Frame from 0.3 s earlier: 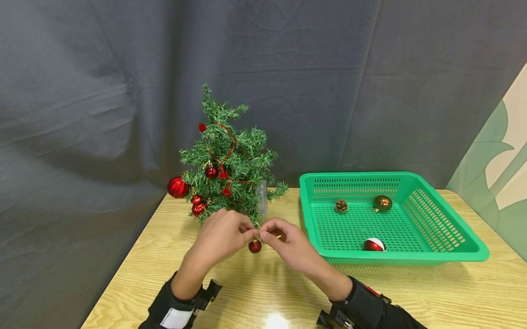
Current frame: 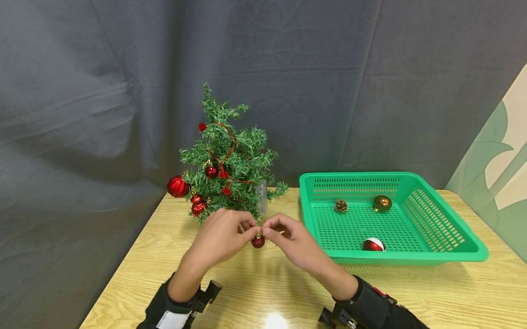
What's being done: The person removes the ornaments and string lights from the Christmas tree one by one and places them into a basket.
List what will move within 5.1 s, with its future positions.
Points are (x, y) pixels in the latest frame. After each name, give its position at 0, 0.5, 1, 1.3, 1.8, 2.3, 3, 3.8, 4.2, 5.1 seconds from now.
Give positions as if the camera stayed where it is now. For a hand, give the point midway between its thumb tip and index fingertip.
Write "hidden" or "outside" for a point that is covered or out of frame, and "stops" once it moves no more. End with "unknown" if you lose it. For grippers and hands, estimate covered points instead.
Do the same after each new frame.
small dark red ball ornament: (258, 241) (269, 240) (292, 236) (305, 231) (312, 221) (318, 209) (312, 203) (313, 202) (316, 198) (317, 199)
left hand: (265, 233) (278, 224) (299, 215) (314, 208) (301, 201) (299, 201) (305, 208) (309, 197) stops
right hand: (268, 231) (279, 228) (294, 223) (302, 220) (303, 225) (313, 212) (314, 203) (315, 202) (317, 197) (313, 200)

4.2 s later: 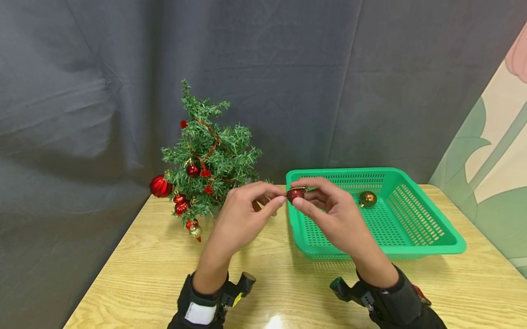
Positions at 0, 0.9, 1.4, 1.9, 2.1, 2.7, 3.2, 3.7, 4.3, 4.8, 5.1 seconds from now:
small dark red ball ornament: (296, 196) (295, 196) (316, 180) (403, 144) (417, 141) (379, 151) (367, 186) (364, 192) (345, 206) stops
left hand: (292, 199) (295, 197) (290, 194) (286, 193) (283, 193) (280, 192) (280, 192) (280, 193) (278, 192) (265, 187) (247, 179)
right hand: (299, 195) (295, 197) (317, 182) (406, 143) (424, 137) (388, 156) (370, 196) (372, 193) (373, 179) (398, 163) (386, 182)

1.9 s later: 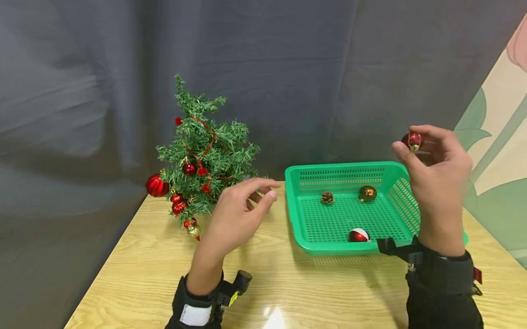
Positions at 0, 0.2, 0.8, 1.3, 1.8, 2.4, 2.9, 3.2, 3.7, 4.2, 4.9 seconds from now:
small dark red ball ornament: (413, 141) (425, 136) (381, 147) (369, 183) (365, 189) (346, 206) stops
left hand: (285, 191) (282, 191) (279, 190) (279, 190) (279, 190) (276, 190) (263, 185) (245, 178) (192, 159) (189, 154) (185, 151)
right hand: (407, 137) (425, 130) (388, 150) (371, 192) (372, 188) (374, 174) (400, 158) (387, 178) (373, 186) (367, 187) (358, 191)

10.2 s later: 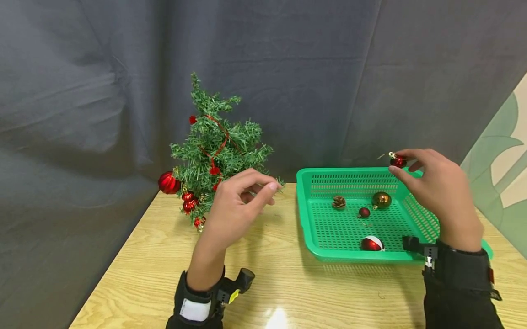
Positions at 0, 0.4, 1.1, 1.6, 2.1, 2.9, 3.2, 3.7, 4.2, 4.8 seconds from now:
small shiny red ball ornament: (398, 162) (394, 187) (392, 189) (403, 226) stops
left hand: (285, 189) (284, 189) (265, 181) (251, 176) (225, 167) (194, 166) (194, 165) (196, 165) (201, 165) (196, 167)
right hand: (399, 165) (392, 191) (391, 191) (391, 186) (378, 184) (235, 260) (221, 243) (234, 232) (245, 227) (247, 228)

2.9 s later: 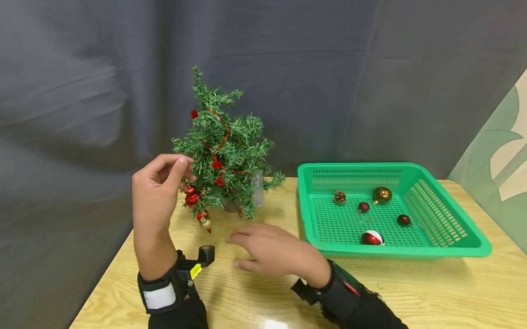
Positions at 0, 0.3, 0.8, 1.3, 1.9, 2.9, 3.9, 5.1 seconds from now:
long red finial ornament: (194, 203) (194, 203) (194, 203) (194, 203) (194, 203) (219, 212) (215, 214) (207, 200)
left hand: (196, 160) (196, 160) (198, 159) (203, 159) (198, 162) (212, 188) (207, 186) (190, 164)
right hand: (236, 254) (223, 237) (236, 227) (246, 221) (248, 222) (244, 224) (240, 222) (239, 223)

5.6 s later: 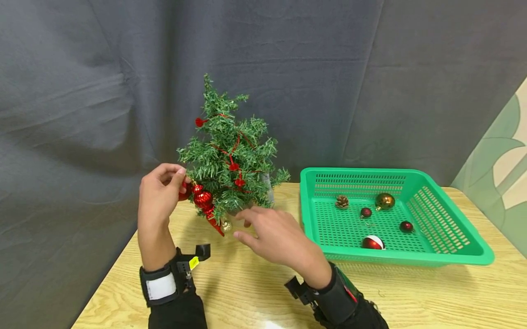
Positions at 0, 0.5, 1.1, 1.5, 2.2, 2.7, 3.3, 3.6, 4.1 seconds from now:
long red finial ornament: (207, 207) (206, 208) (206, 205) (206, 205) (203, 206) (179, 214) (193, 211) (207, 214) (220, 206)
left hand: (192, 172) (192, 181) (193, 166) (192, 169) (181, 171) (176, 167) (190, 166) (209, 168) (205, 159)
right hand: (240, 228) (240, 229) (239, 231) (240, 230) (240, 230) (240, 231) (237, 227) (233, 223) (231, 221)

